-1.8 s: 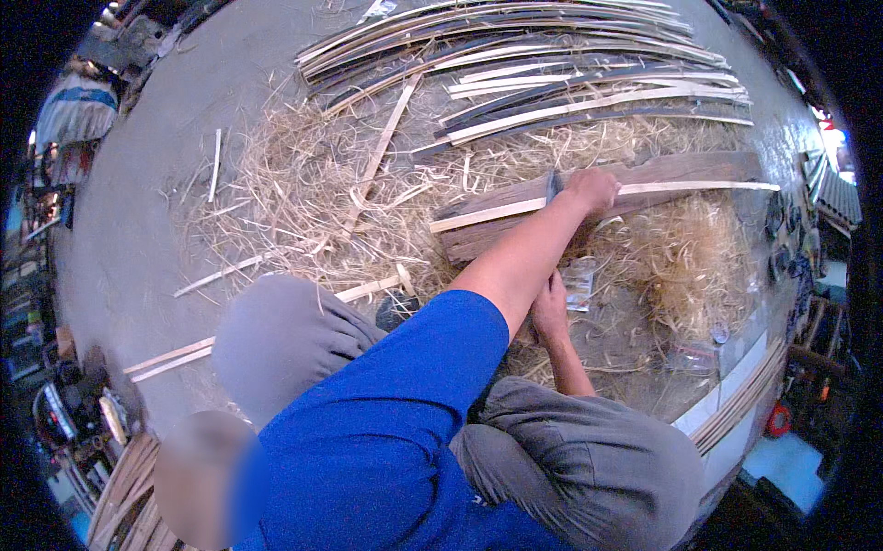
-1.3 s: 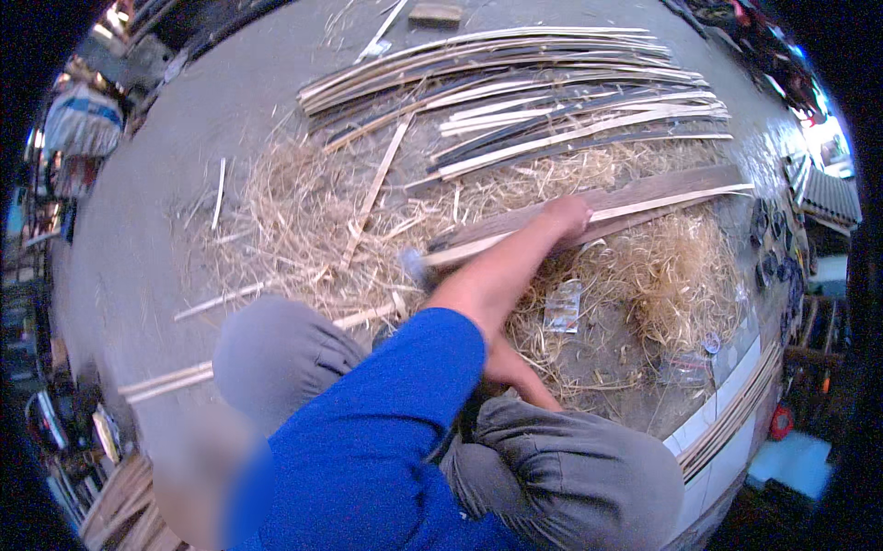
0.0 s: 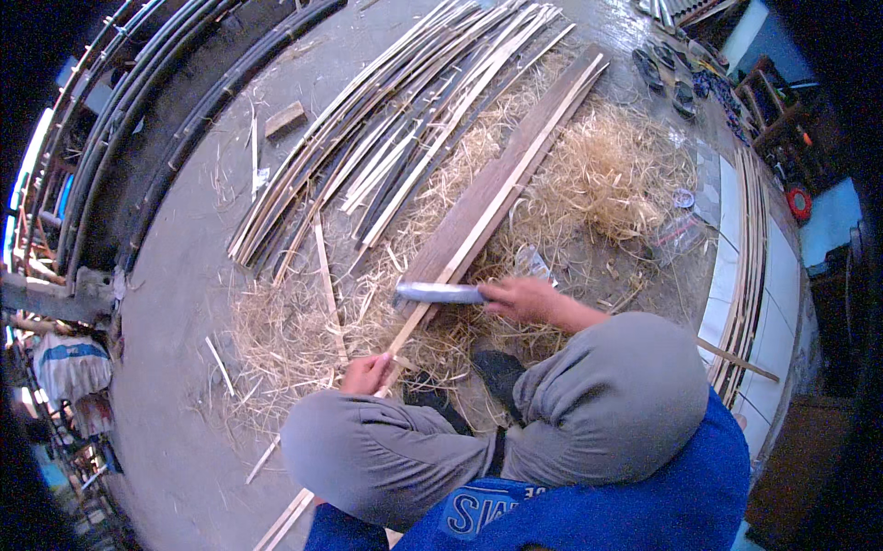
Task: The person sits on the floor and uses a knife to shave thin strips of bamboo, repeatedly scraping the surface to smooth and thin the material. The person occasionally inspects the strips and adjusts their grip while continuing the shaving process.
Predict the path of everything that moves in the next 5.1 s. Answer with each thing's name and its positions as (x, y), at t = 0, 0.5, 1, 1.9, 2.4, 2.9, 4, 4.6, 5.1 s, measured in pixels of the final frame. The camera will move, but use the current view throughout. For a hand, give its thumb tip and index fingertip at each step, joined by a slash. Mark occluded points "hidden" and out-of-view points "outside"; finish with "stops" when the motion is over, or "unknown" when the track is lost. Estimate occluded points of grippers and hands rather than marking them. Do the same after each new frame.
large knife: (455, 293) (535, 195) (520, 205) (482, 248) (491, 227) (490, 238) (559, 238) stops
pale bamboo strip: (483, 227) (465, 239) (455, 245) (462, 245) (445, 266) (440, 272) (437, 264) (405, 241) (408, 242)
left hand: (382, 358)/(388, 371) (366, 370)/(369, 379) (379, 372)/(370, 375) (393, 352)/(384, 354) (378, 367)/(383, 383) (384, 358)/(390, 378) (368, 369)/(373, 383) (376, 319)/(382, 336) (382, 306)/(389, 315)
right hand: (497, 304)/(489, 289) (547, 228)/(548, 223) (535, 240)/(536, 232) (505, 281)/(503, 267) (502, 271)/(503, 258) (509, 275)/(509, 257) (474, 230)/(457, 234) (449, 246)/(434, 258) (445, 301)/(443, 316)

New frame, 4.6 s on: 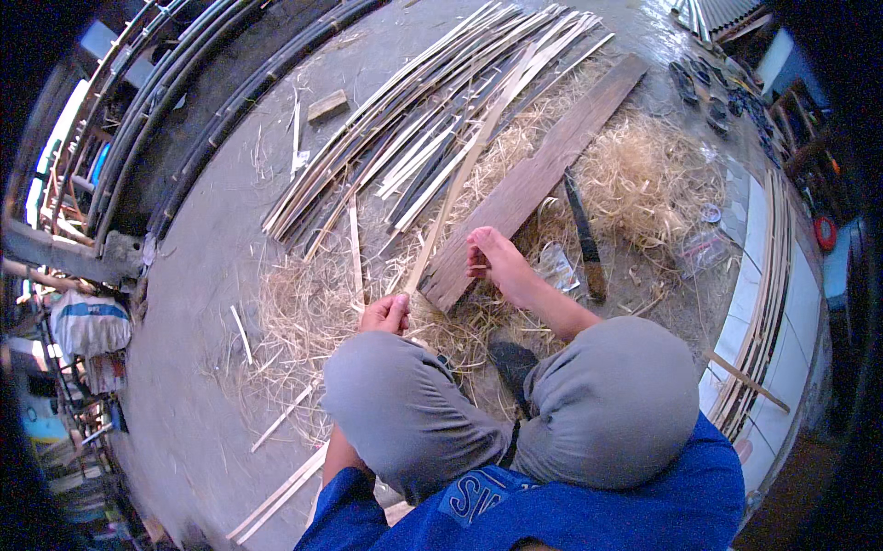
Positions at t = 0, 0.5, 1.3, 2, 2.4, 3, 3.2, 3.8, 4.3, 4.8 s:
large knife: (584, 234) (584, 234) (595, 251) (549, 221) (543, 237) (576, 247) (575, 262) (599, 303) (606, 288) (614, 271)
pale bamboo strip: (439, 227) (442, 229) (445, 286) (423, 323) (407, 338) (329, 435) (328, 434) hidden hidden hidden
bundle of pale and dark bamboo strips: (287, 490) (287, 490) (287, 490) (287, 490) (287, 490) (287, 490) (287, 490) (298, 486) (314, 485) (366, 413)
left hand: (403, 298)/(407, 315) (411, 287)/(416, 296) (408, 339)/(411, 350) (397, 364)/(397, 375) (372, 393)/(371, 404) (325, 456)/(311, 447) (352, 458)/(322, 445) (354, 439)/(339, 429) (348, 449)/(343, 442) (331, 386)/(330, 390)
right hand: (480, 233)/(465, 244) (471, 285)/(467, 300) (590, 267)/(605, 242) (561, 257)/(565, 237) (565, 258)/(563, 237) (584, 251)/(586, 232) (582, 260)/(585, 240) (615, 297)/(618, 282) (634, 318)/(637, 306) (638, 293)/(640, 285)

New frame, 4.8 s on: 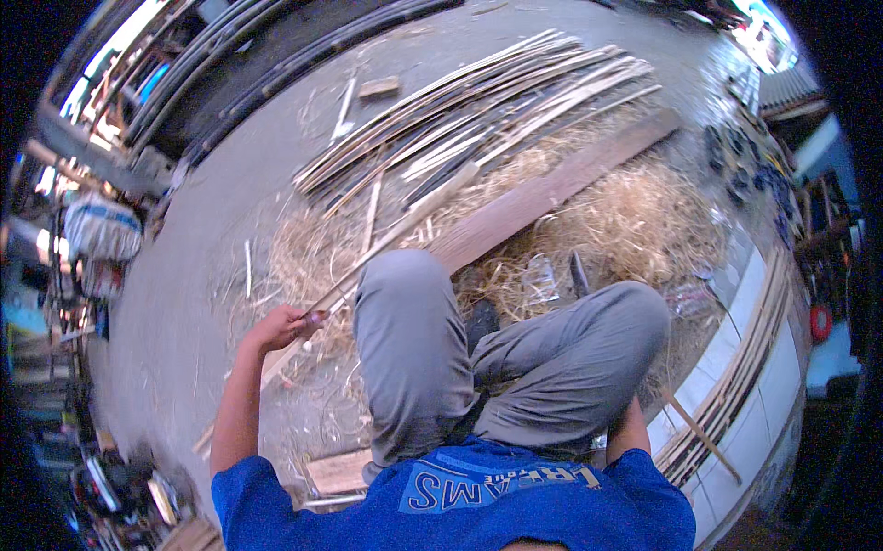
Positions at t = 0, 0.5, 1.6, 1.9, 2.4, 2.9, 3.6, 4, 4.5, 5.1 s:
bundle of pale and dark bamboo strips: (345, 280) (550, 211) (639, 297) (632, 285) (606, 273) (585, 263) (607, 316) (600, 286) (633, 237) (638, 270)
left hand: (317, 320)/(315, 326) (506, 222)/(518, 251) (499, 352)/(489, 350) (500, 340)/(483, 340) (505, 334)/(491, 314) (464, 297)/(462, 296) (519, 371)/(517, 365) (511, 333)/(504, 307) (522, 279)/(513, 255) (538, 316)/(534, 295)
right hand: (614, 326)/(618, 319) (638, 294)/(631, 281) (657, 237)/(640, 239) (649, 256)/(647, 246) (676, 222)/(648, 215) (706, 224)/(666, 191) (683, 233)/(664, 223) (712, 229)/(690, 238) unknown

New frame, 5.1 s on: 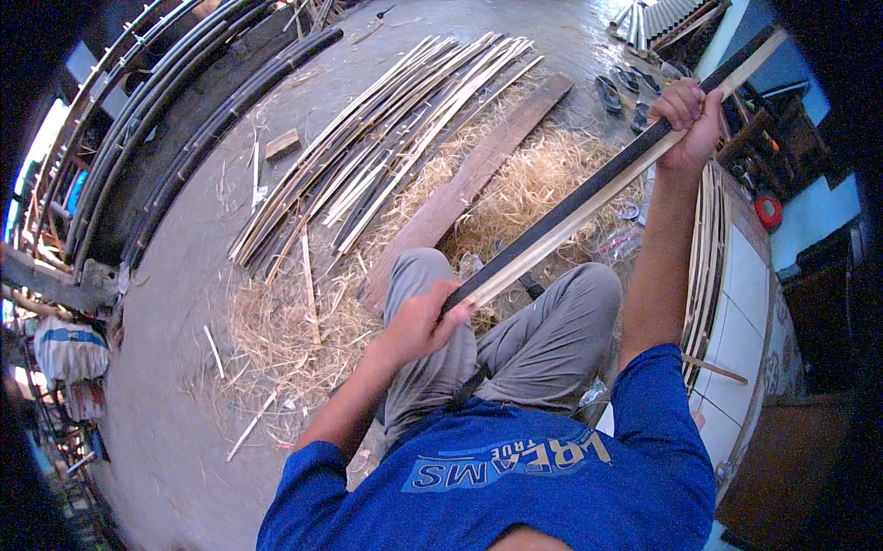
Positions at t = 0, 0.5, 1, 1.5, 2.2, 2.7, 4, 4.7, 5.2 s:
bundle of pale and dark bamboo strips: (545, 237) (544, 193) (459, 92) (344, 136) (508, 264) (490, 280) (598, 211) (471, 261) (467, 278)
left hand: (468, 309)/(459, 292) (452, 258)/(433, 249) (451, 154)/(439, 169) (384, 199)/(386, 215) (433, 372)/(447, 399) (433, 392)/(437, 411) (393, 333)/(391, 307) (452, 307)/(450, 294) (439, 311)/(433, 328)

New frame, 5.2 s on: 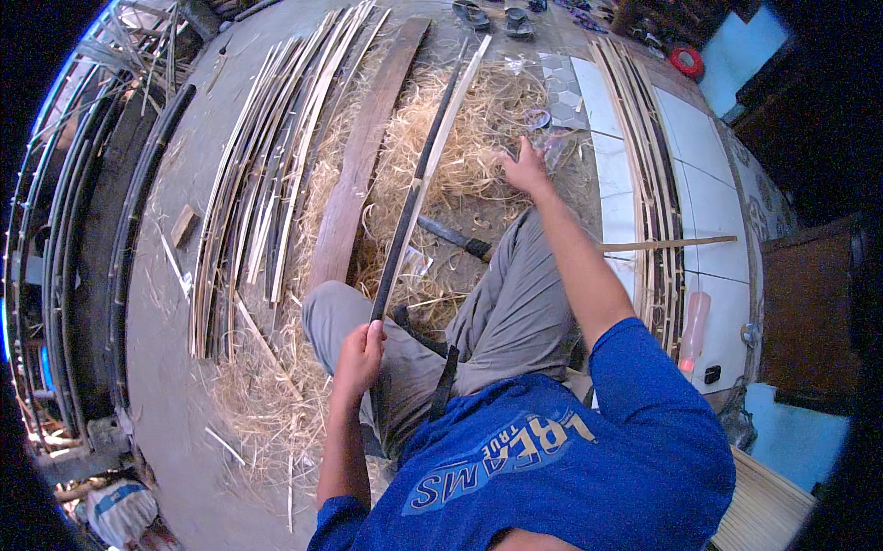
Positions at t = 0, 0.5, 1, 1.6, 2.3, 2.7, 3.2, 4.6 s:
bundle of pale and dark bamboo strips: (390, 275) (372, 277) (357, 292) (371, 308) (365, 291) (377, 314) (371, 365) (354, 347)
thin bamboo tying strand: hidden (546, 133) (543, 154) (409, 341) (429, 386) (430, 374) hidden (399, 343)
left hand: (377, 324)/(382, 341) (371, 348)/(368, 358) (367, 336)/(367, 354) (383, 338)/(388, 347) (382, 339)/(385, 345) (389, 330)/(393, 334) (406, 288)/(402, 287) (361, 342)/(353, 326)
right hand: (495, 159)/(520, 140) (525, 112)/(515, 118) (585, 124)/(567, 131) (428, 268)/(426, 295) (387, 328)/(382, 308) (398, 318)/(400, 320) (398, 292)/(397, 292) (352, 278)/(349, 283)

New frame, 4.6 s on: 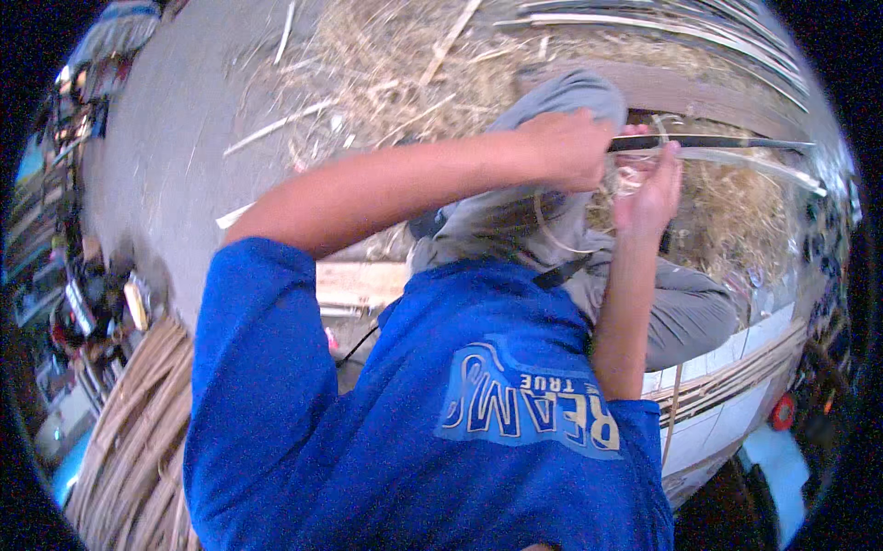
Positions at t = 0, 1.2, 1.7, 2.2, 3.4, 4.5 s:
bundle of pale and dark bamboo strips: (579, 149) (634, 172) (638, 173) (617, 189) (658, 186) (659, 171)
thin bamboo tying strand: (607, 207) (635, 207) (648, 219) (617, 204) (677, 260) (659, 194)
left hand: (597, 160)/(602, 141) (637, 182)/(623, 184) (633, 179)/(621, 178) (613, 194)/(603, 199) (634, 194)/(615, 200) (665, 186)/(640, 179)
right hand: (674, 145)/(658, 136) (644, 217)/(638, 207) (667, 215)/(663, 209) (623, 211)/(617, 201) (724, 297)/(723, 291) (704, 237)/(718, 240)

